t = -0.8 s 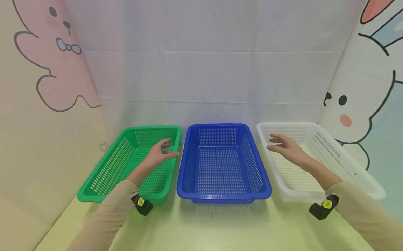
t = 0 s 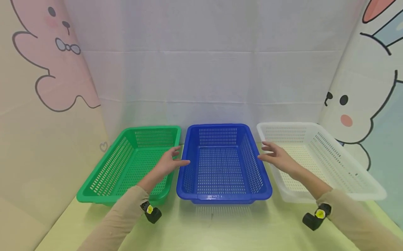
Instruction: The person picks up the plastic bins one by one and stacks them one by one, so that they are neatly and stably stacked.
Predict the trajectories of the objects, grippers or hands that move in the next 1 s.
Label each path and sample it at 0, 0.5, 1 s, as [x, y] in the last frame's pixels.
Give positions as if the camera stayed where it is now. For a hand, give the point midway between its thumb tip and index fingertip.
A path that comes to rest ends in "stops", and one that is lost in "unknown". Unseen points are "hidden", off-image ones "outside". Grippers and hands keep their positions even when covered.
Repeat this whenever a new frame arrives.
right hand: [260, 149] [258, 157] [258, 159]

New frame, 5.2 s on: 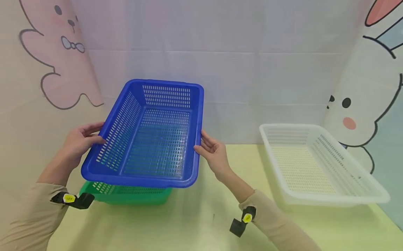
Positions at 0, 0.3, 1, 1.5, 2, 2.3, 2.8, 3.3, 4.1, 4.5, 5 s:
blue plastic bin: [150, 135] [145, 133] [131, 134] [135, 143] [141, 152] [144, 157] [145, 161] [145, 165] [146, 167] stops
green plastic bin: [129, 195] [129, 195] [129, 195] [129, 195] [129, 195] [129, 195] [129, 195] [129, 195] [129, 195] [129, 195] [146, 202]
left hand: [105, 131] [96, 130] unknown
right hand: [197, 138] [191, 139] [176, 145] [177, 150] [182, 151] [185, 154] [186, 155] [187, 157] [186, 160] [187, 163] [186, 165]

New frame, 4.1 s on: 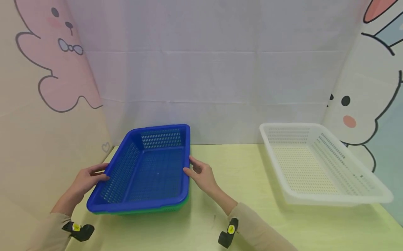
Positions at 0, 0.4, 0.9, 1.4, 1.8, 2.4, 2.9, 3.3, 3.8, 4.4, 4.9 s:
blue plastic bin: [146, 169] [147, 171] [147, 171] [150, 170] [155, 169] [162, 167] [168, 166] [170, 165] [176, 164] [182, 164] [184, 164]
green plastic bin: [140, 211] [140, 211] [142, 212] [146, 211] [150, 208] [157, 207] [164, 205] [168, 205] [174, 204] [180, 203] [182, 203]
left hand: [108, 172] [109, 172] [108, 173] [113, 171] [118, 169] [125, 167] [131, 165] [134, 164] [140, 163] [146, 163] [148, 162]
right hand: [186, 162] [186, 164] [186, 166] [189, 166] [193, 166] [200, 165] [206, 165] [209, 165] [214, 164] [220, 164] [223, 163]

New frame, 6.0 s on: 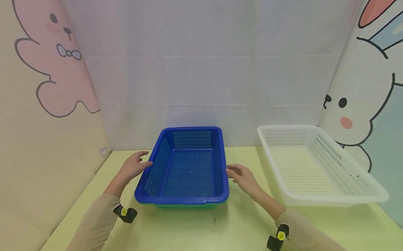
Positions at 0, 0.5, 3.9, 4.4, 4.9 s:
white plastic bin: [313, 165] [313, 165] [303, 159] [292, 151] [278, 147]
left hand: [150, 158] [192, 145] [263, 164] [250, 157] [232, 150]
right hand: [226, 169] [245, 161] unknown

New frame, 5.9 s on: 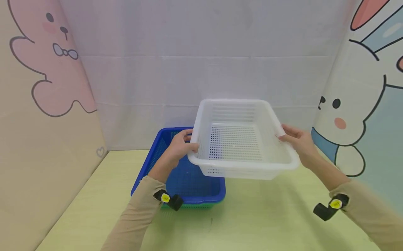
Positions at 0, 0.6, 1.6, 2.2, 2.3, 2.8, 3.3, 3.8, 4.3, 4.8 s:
blue plastic bin: [183, 167] [183, 167] [183, 167] [183, 167] [183, 167] [183, 167] [183, 167] [183, 167] [183, 167] [179, 203]
white plastic bin: [239, 139] [214, 140] [187, 143] [184, 154] [184, 156] [183, 159] [183, 162] stops
left hand: [194, 140] [169, 143] [142, 148] [142, 159] [142, 160] [142, 164] [141, 166] [142, 170] [143, 167] [145, 165]
right hand: [279, 132] [256, 133] [226, 139] [222, 150] [221, 151] [220, 154] [219, 157] stops

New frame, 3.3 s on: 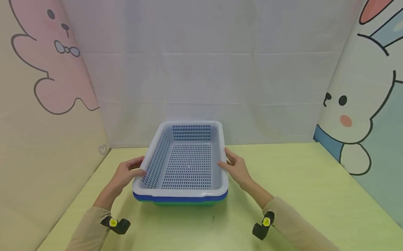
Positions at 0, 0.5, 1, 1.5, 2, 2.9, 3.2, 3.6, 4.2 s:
blue plastic bin: [180, 199] [180, 199] [180, 199] [179, 200] [187, 199] [207, 199] [213, 198] [221, 197] hidden
green plastic bin: [183, 204] [183, 204] [183, 204] [182, 203] [190, 202] [208, 202] [213, 201] [221, 201] hidden
white plastic bin: [185, 160] [185, 162] [185, 163] [185, 163] [193, 162] [208, 161] [213, 161] [220, 161] hidden
left hand: [144, 164] [144, 167] [145, 165] [148, 162] [154, 163] [171, 162] [175, 162] [181, 162] unknown
right hand: [221, 155] [220, 156] [221, 157] [221, 158] [228, 157] [244, 157] [249, 157] [255, 156] unknown

